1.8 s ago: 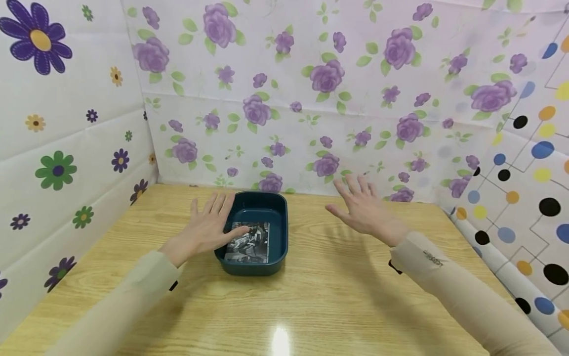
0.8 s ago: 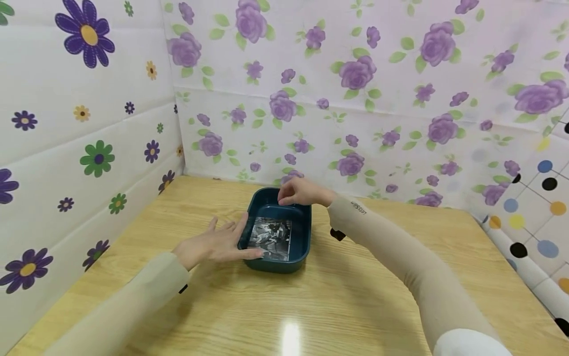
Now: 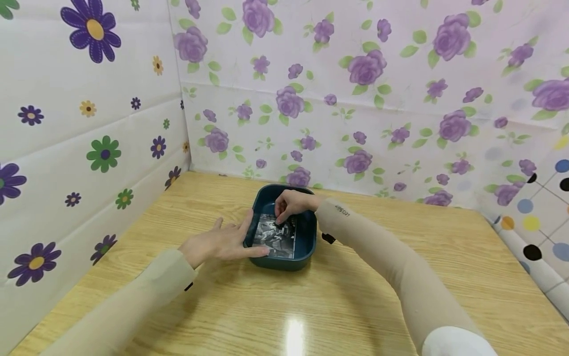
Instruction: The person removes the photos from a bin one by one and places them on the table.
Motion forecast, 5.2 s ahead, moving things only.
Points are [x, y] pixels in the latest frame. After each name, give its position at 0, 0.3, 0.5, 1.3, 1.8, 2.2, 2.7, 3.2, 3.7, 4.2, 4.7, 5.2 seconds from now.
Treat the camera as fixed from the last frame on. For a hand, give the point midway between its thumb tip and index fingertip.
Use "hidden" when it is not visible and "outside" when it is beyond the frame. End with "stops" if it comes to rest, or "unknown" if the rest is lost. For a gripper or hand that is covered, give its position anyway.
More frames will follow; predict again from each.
black-and-white scene photo: [275, 236] [275, 236] [276, 235] [276, 232] [280, 225] [307, 198] [356, 218] [360, 229] [360, 227] [364, 232] stops
right hand: [275, 219] [273, 219] [272, 220] [271, 214] [274, 207] [301, 183] [347, 201] [348, 214] [347, 212] [331, 198] [284, 202] [280, 219]

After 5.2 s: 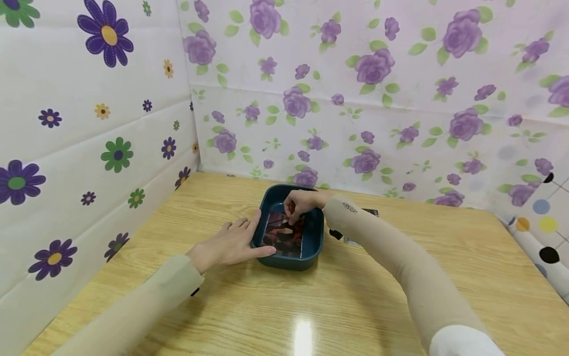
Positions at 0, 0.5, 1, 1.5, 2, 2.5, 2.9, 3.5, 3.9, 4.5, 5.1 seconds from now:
dark red-brown photo: [284, 235] [284, 235] [283, 231] [293, 202] [367, 206] [407, 231] [406, 232] [405, 233] [404, 234] [414, 236] [414, 236]
right hand: [287, 219] [287, 221] [283, 219] [300, 188] [365, 191] [401, 215] [401, 218] [398, 217] [392, 214] [314, 193] [290, 215]

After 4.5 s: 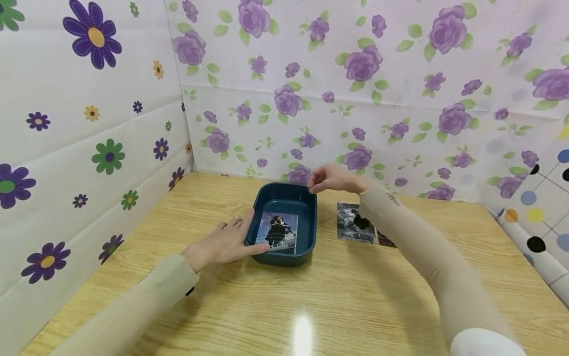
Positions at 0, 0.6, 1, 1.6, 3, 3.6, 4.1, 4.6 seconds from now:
blue photo of a figure in a dark dress: [277, 232] [278, 232] [277, 233] [278, 231] [323, 185] [445, 226] [438, 231] [433, 233]
right hand: [306, 190] [283, 213] [280, 218] [278, 218] [324, 177] [435, 209] [428, 215] unknown

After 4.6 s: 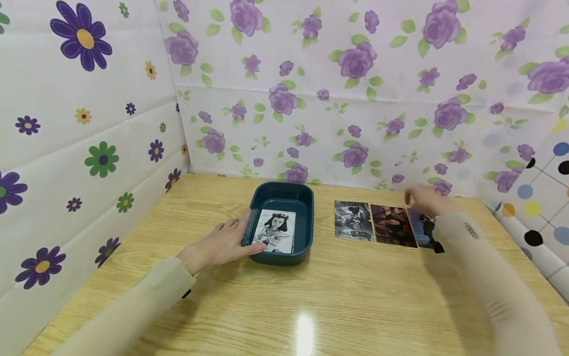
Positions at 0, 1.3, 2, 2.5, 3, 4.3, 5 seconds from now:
white portrait photo of a long-haired woman: [275, 231] [274, 231] [273, 231] [273, 231] [272, 228] [447, 216] hidden

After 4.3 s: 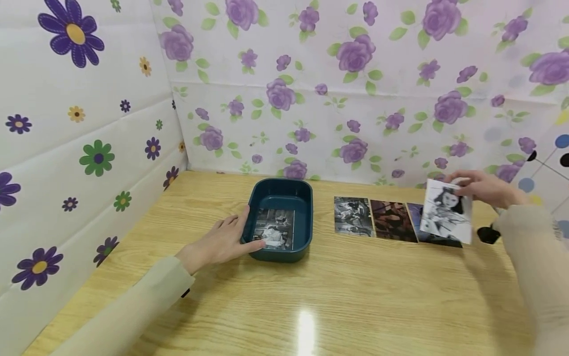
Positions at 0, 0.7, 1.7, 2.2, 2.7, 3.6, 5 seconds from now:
white portrait photo of a long-haired woman: [447, 212] hidden [467, 230] [472, 233] [478, 236] stops
black-and-white photo of a figure in white: [273, 229] [273, 229] [273, 229] [273, 229] [273, 229] [272, 231] [296, 189]

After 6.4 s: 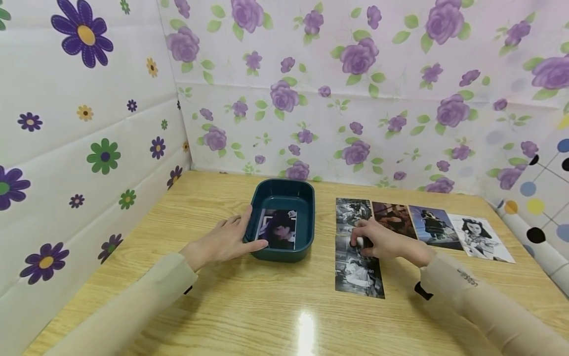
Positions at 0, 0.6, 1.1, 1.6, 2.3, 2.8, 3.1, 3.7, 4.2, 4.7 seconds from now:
dark purple portrait photo: [276, 229] [276, 229] [276, 229] [275, 230] [275, 227] [280, 207] [313, 197] [414, 270] [407, 277] [408, 278]
right hand: [351, 247] [318, 208] [278, 206] [275, 216] [276, 217] [283, 193] [317, 185] [403, 246] [393, 258] [361, 230]

